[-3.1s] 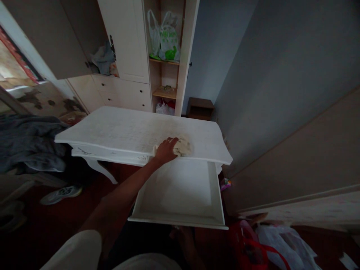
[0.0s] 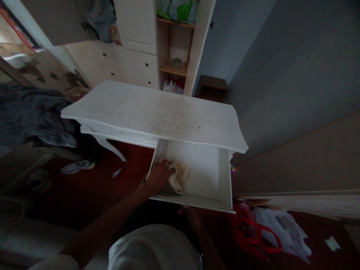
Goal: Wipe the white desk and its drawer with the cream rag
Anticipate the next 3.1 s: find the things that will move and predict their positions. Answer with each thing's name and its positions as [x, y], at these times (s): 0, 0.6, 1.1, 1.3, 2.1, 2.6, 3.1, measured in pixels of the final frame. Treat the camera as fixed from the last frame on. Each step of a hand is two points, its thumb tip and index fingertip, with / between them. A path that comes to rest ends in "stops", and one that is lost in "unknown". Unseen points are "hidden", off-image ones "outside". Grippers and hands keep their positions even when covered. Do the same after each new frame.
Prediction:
cream rag: [177, 175] [177, 160] [179, 164] [176, 163] [181, 157] [189, 157] [206, 166]
left hand: [167, 174]/[175, 171] [173, 156]/[181, 153] [173, 167]/[178, 159] [177, 174]/[171, 157] [182, 152]/[175, 141] [190, 156]/[190, 147] [211, 166]/[219, 160]
right hand: [187, 204]/[181, 210] [188, 203]/[181, 205] [188, 203]/[184, 202] [188, 204]/[185, 202] [189, 203]/[186, 202] [187, 204]/[183, 203] [187, 204]/[182, 205]

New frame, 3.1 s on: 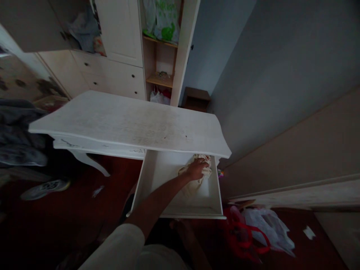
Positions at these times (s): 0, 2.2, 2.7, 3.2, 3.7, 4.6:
cream rag: [196, 174] [169, 169] [164, 152] [156, 127] [148, 126] [150, 125]
left hand: [201, 174]/[207, 167] [162, 162]/[162, 163] unknown

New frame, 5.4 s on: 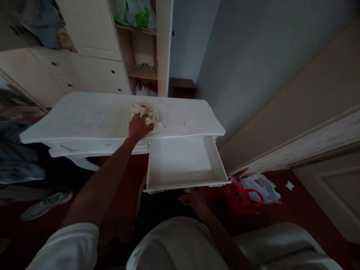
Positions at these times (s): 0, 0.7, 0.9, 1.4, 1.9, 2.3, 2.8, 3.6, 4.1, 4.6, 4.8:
cream rag: [147, 117] [148, 117] [147, 117] [147, 117] [147, 117] [146, 117] [149, 125] [170, 151] [187, 149] [202, 148] [208, 147]
white desk drawer: [184, 164] [187, 157] [187, 154] [184, 146] [183, 144] stops
left hand: [152, 125]/[147, 115] [151, 125]/[147, 116] [152, 125]/[148, 116] [151, 125]/[147, 116] [152, 126]/[147, 116] [150, 126]/[146, 116] [146, 133]/[142, 120] [170, 153]/[160, 142] unknown
right hand: [188, 187]/[184, 192] [190, 172]/[187, 177] [189, 163]/[186, 168] [185, 148]/[181, 152] [183, 140]/[180, 143] [183, 141]/[184, 148] [206, 122]/[205, 123] stops

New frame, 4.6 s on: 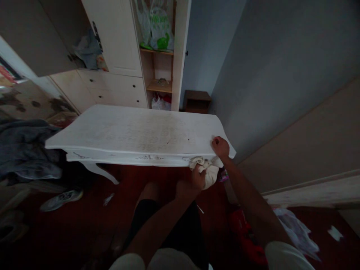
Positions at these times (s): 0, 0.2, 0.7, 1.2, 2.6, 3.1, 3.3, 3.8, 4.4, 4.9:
cream rag: [206, 170] [213, 169] [208, 166] [168, 164] hidden hidden hidden [170, 125] [173, 132] [169, 133]
left hand: [203, 170]/[201, 164] [212, 171]/[213, 163] [203, 174]/[207, 161] [163, 167]/[163, 156] unknown

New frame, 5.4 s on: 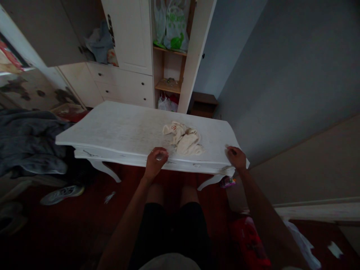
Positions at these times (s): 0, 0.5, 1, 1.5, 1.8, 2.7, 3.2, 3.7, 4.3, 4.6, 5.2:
left hand: [168, 154]/[166, 154] [165, 161]/[164, 148] [159, 147]/[158, 138] [158, 142]/[157, 136] [156, 142]/[157, 138] [154, 142]/[157, 141] [155, 145]/[157, 143] [152, 138]/[155, 139] [137, 143]/[152, 138] [179, 167]/[177, 161] [197, 163]/[198, 167]

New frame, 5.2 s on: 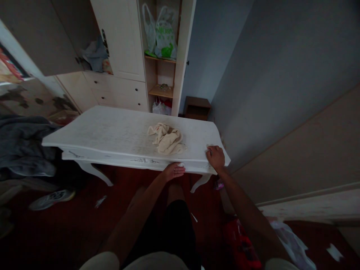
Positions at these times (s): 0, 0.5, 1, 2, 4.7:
cream rag: [165, 138] [165, 138] [165, 138] [167, 141] [159, 173]
white desk drawer: [181, 166] [180, 169] [181, 180] [182, 190] [181, 194]
left hand: [181, 163]/[183, 166] [181, 173]/[183, 178] [182, 196]/[184, 201] [184, 220]/[184, 223] [176, 224]/[182, 226]
right hand: [209, 151]/[207, 148] [209, 151]/[207, 148] [209, 151]/[208, 148] [161, 151]/[152, 127] [150, 168]/[157, 157]

